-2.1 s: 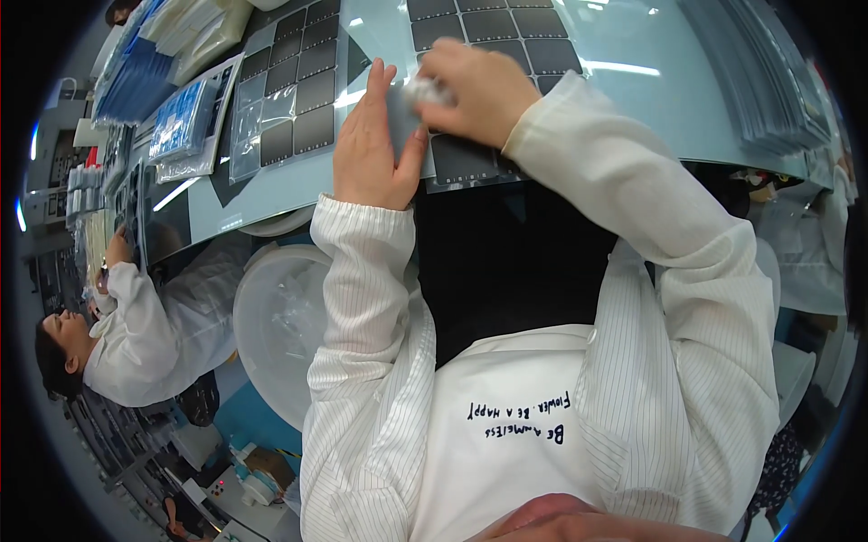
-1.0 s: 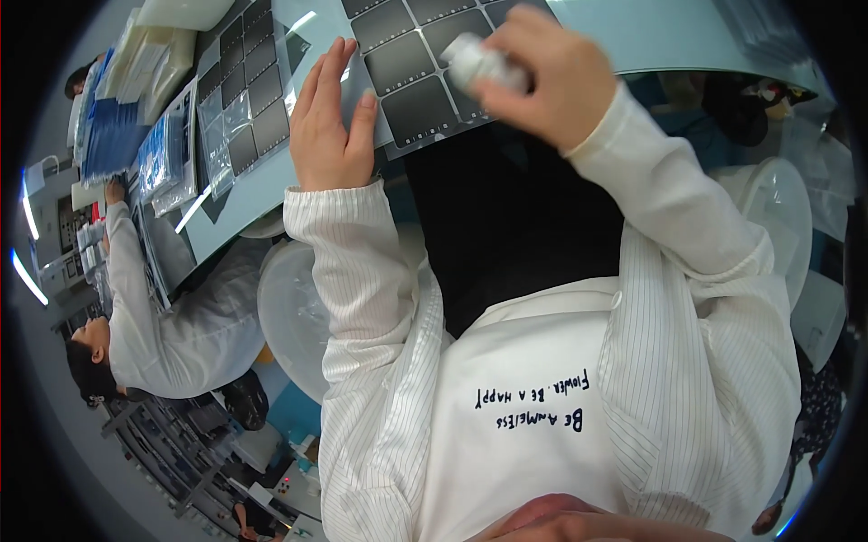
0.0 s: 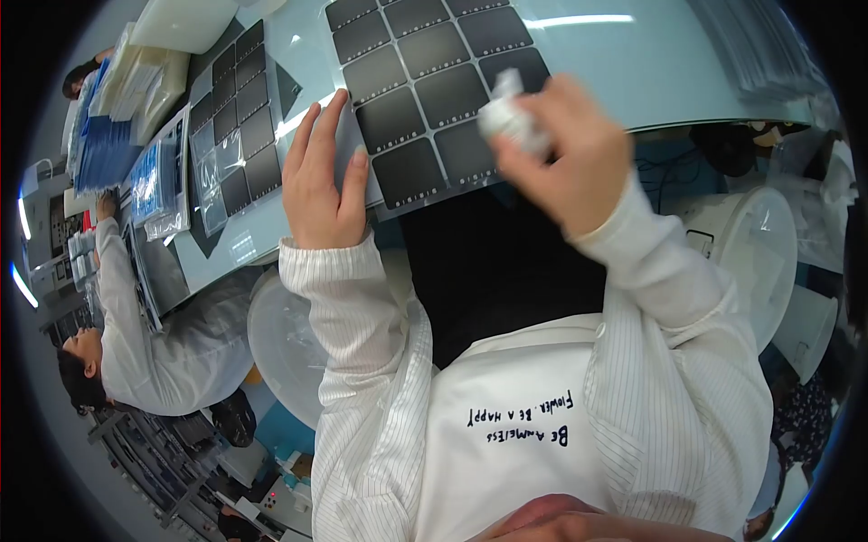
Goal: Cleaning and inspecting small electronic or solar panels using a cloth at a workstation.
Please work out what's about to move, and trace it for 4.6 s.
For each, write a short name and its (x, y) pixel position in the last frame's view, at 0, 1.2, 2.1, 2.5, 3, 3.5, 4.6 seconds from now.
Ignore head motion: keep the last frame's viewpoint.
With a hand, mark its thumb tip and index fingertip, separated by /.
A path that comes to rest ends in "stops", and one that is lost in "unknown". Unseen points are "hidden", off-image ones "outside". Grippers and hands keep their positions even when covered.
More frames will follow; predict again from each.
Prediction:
crumpled white cloth: (513, 119) (516, 19) (651, 2) stops
clear sheet of black panels: (437, 68) (437, 68) (437, 68) (437, 68) (444, 53) (458, 47) hidden
left hand: (359, 153)/(344, 99) (357, 161)/(346, 100) (359, 155)/(349, 99) (362, 161)/(351, 105) (355, 165)/(348, 104) (371, 160)/(339, 98) (380, 164)/(339, 106)
right hand: (511, 141)/(524, 105) (512, 27)/(522, 6) outside (614, 196)/(603, 195) (519, 180)/(500, 197) (547, 171)/(535, 193) unknown

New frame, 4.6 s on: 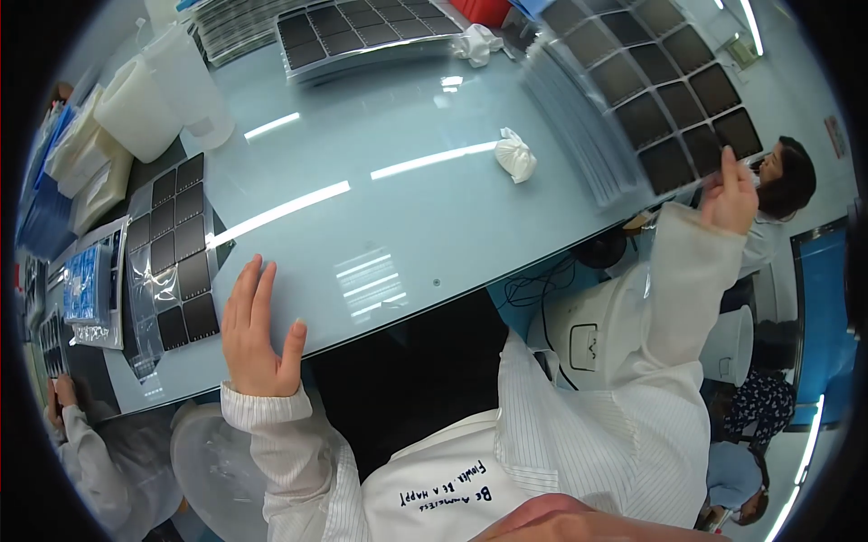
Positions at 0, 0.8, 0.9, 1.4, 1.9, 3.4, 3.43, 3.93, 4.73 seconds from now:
clear sheet of black panels: (366, 24) (366, 24) (366, 24) (351, 34) (280, 199) (371, 305) (372, 304) (364, 303) (356, 306)
right hand: (716, 147)/(711, 149) (712, 122)/(734, 129) (678, 112)/(691, 102) (322, 60)/(334, 49) (380, 167)/(352, 153) (479, 221)/(468, 233) (480, 220)/(468, 231) (484, 217)/(468, 213) (480, 219)/(470, 234)

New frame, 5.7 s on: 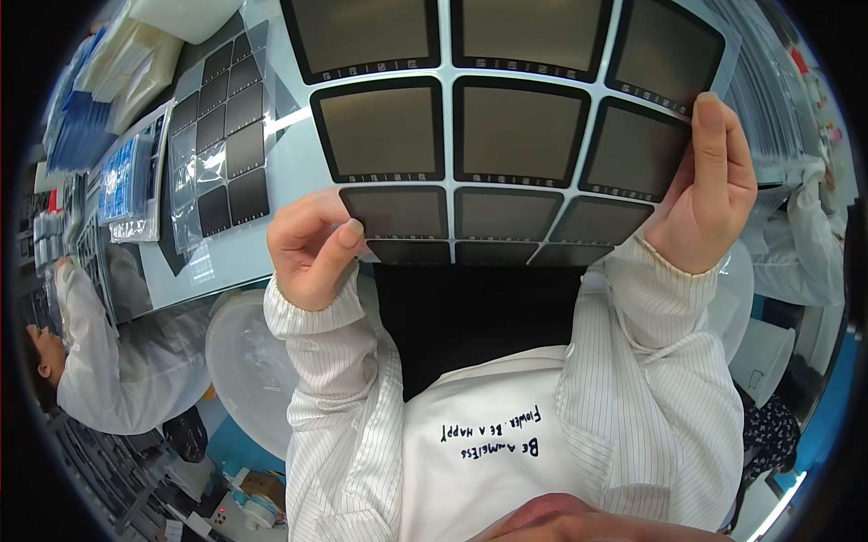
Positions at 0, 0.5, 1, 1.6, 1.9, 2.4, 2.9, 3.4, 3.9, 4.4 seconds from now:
clear sheet of black panels: (515, 169) (498, 188) (496, 185) (499, 185) (498, 184) (544, 152) (526, 144) (515, 137) (501, 134) (497, 129)
left hand: (352, 229)/(359, 221) (339, 225)/(347, 240) (342, 224)/(352, 237) (351, 229)/(360, 236) (350, 226)/(364, 233) (366, 231)/(372, 238) (359, 217)/(371, 226) (347, 217)/(359, 226) (333, 214)/(343, 228) (325, 215)/(337, 225)
right hand: (711, 112)/(694, 86) (689, 120)/(676, 87) (683, 119)/(671, 86) (688, 120)/(673, 83) (686, 114)/(668, 80) (754, 90)/(735, 56) (745, 86)/(725, 47) (742, 76)/(721, 35) (732, 63)/(711, 23) (724, 54)/(701, 15)

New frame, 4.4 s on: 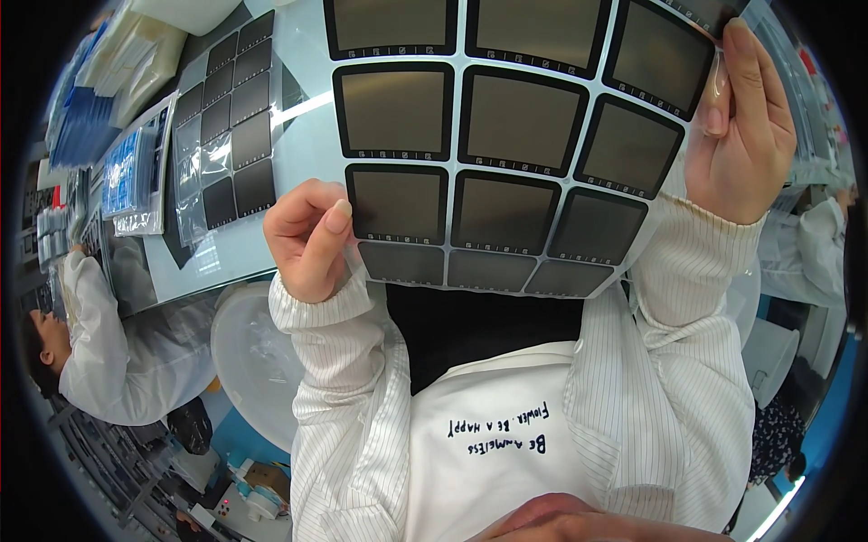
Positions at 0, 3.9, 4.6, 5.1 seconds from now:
clear sheet of black panels: (522, 122) (523, 63) (496, 102) (494, 100)
left hand: (337, 207)/(349, 218) (300, 212)/(354, 227) (347, 189)/(349, 243) (334, 185)/(345, 240)

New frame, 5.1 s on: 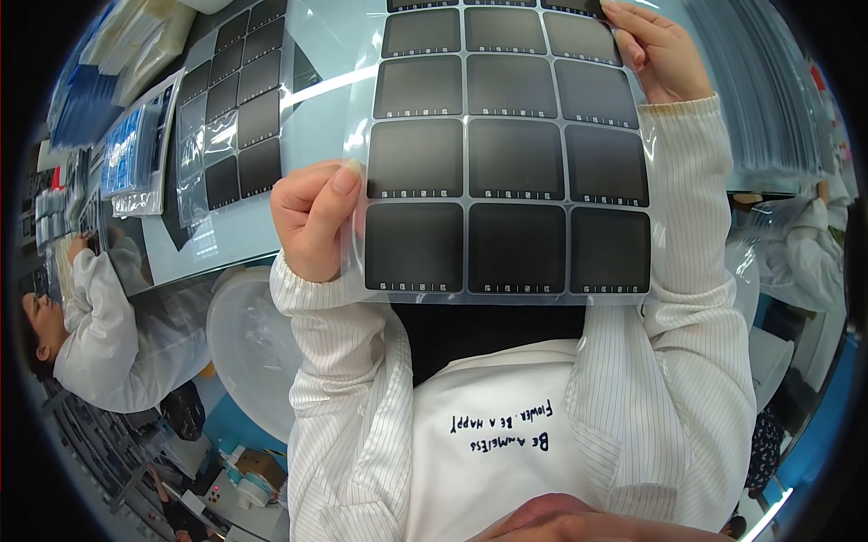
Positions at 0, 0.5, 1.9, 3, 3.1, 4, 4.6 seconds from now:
crumpled white cloth: hidden hidden hidden hidden hidden (559, 68) (447, 84)
clear sheet of black panels: (511, 89) (510, 96) (516, 115) (480, 66) (480, 64) (487, 82) (487, 82)
left hand: (345, 166)/(353, 224) (357, 188)/(354, 237) (372, 213)/(357, 250) (402, 145)/(385, 177) (403, 142)/(386, 173) (377, 146)/(375, 81) (370, 152)/(377, 85)
right hand: (608, 6)/(595, 12) outside/(605, 5) (639, 4)/(624, 13) outside outside (566, 96)/(569, 58) (443, 115)/(456, 86)

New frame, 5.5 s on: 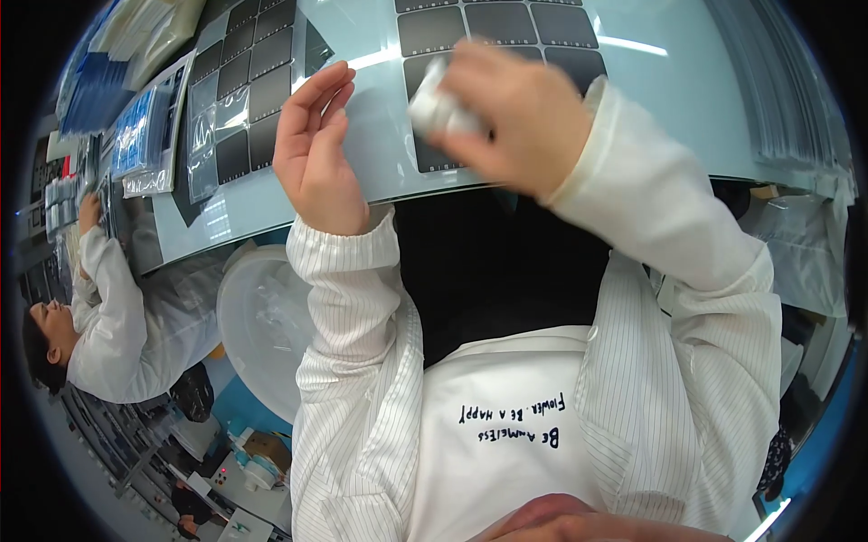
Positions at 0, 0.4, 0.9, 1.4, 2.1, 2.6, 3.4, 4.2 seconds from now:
crumpled white cloth: (443, 106) (401, 110) (445, 21) (462, 139) (521, 105) (590, 62) (587, 61) (551, 14)
left hand: (340, 115)/(339, 66) (342, 110)/(335, 65) (354, 100)/(349, 52) (350, 106)/(353, 65) (345, 112)/(352, 72) (340, 109)/(347, 74) (359, 147)/(355, 95) (384, 186)/(378, 119)
right hand: (457, 99)/(467, 66) (405, 124)/(415, 88) (429, 70)/(441, 59) (465, 155)/(485, 119) (554, 69)/(576, 61) (565, 106)/(576, 85) (586, 92)/(588, 65) (565, 40)/(561, 14)

